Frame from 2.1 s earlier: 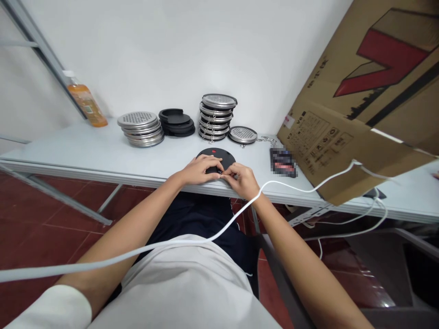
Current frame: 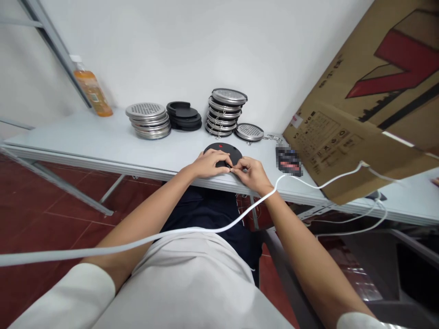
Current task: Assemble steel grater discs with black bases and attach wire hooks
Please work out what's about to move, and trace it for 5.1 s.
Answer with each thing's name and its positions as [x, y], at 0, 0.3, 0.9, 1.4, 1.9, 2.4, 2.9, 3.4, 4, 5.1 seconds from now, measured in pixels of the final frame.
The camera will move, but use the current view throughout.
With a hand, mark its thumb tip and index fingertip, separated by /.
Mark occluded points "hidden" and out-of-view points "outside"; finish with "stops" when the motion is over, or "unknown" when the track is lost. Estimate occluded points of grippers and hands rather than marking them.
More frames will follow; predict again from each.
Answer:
steel grater disc with black base: [222, 155] [223, 156] [223, 156] [221, 157] [216, 159] [219, 161] [221, 163] [221, 167] stops
small wire hook: [230, 168] [231, 169] [231, 167] [233, 169] [235, 167] [239, 167] [241, 165] [240, 167] [240, 164] [241, 168]
left hand: [229, 172]/[231, 166] [230, 169]/[231, 166] [230, 165]/[231, 165] [229, 166]/[231, 165] [232, 170]/[230, 159] [236, 177]/[228, 159] [231, 179]/[231, 160] [236, 185]/[233, 161] [234, 184]/[232, 161] [229, 184]/[231, 163]
right hand: [232, 169]/[236, 174] [232, 168]/[238, 174] [233, 168]/[238, 172] [233, 170]/[238, 169] [243, 164]/[244, 157] [237, 168]/[240, 163] [240, 166]/[239, 161] [240, 167]/[240, 162] [240, 167]/[237, 163] [251, 157]/[249, 165]

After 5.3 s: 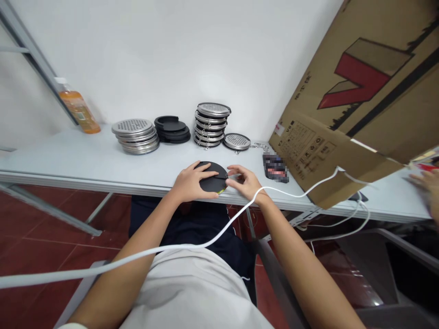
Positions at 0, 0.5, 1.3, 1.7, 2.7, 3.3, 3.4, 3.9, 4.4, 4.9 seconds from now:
right hand: [226, 181]/[227, 170] [229, 180]/[223, 169] [227, 188]/[222, 176] [229, 181]/[228, 179] [230, 185]/[229, 184] [230, 178]/[229, 178] [230, 178]/[228, 179] [228, 177]/[229, 177] [237, 177]/[237, 178] [247, 176]/[245, 176]

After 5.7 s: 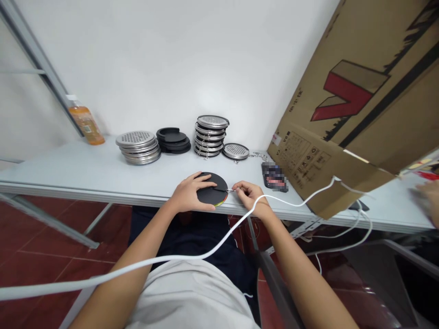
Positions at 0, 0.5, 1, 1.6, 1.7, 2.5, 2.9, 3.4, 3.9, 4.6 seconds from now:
steel grater disc with black base: [208, 189] [207, 189] [208, 183] [212, 183] [212, 188] [238, 148] stops
small wire hook: [231, 190] [234, 189] [234, 184] hidden hidden hidden hidden hidden hidden [238, 160]
right hand: [236, 190]/[233, 191] [241, 190]/[238, 185] [241, 184]/[235, 182] [243, 191]/[231, 189] [236, 196]/[228, 200] [245, 148]/[244, 152] [244, 147]/[240, 149] [240, 153]/[238, 156] [238, 152]/[237, 157] [241, 162]/[241, 164]

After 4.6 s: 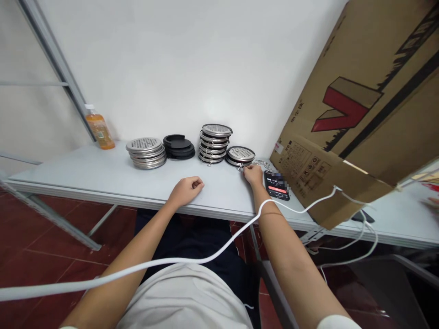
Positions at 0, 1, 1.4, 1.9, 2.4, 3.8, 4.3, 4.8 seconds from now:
left hand: [203, 185]/[203, 188] [206, 185]/[197, 195] stops
right hand: [244, 169]/[244, 171] [230, 177]/[235, 182] [263, 163]/[261, 166] [268, 168]/[269, 166] [264, 165]/[264, 160] [264, 164]/[264, 162] [266, 164]/[264, 161] [264, 167]/[258, 164]

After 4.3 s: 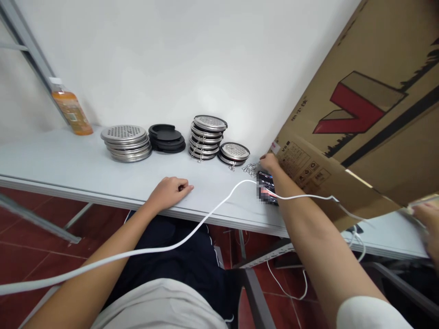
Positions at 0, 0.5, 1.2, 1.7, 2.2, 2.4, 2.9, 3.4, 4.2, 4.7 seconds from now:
right hand: [260, 164]/[258, 161] [258, 168]/[251, 164] [259, 167]/[252, 162] [252, 169]/[251, 165] [257, 168]/[256, 165] [258, 168]/[256, 164] [255, 171]/[254, 166] [255, 170]/[255, 165] [255, 172]/[256, 168] [255, 168]/[251, 165]

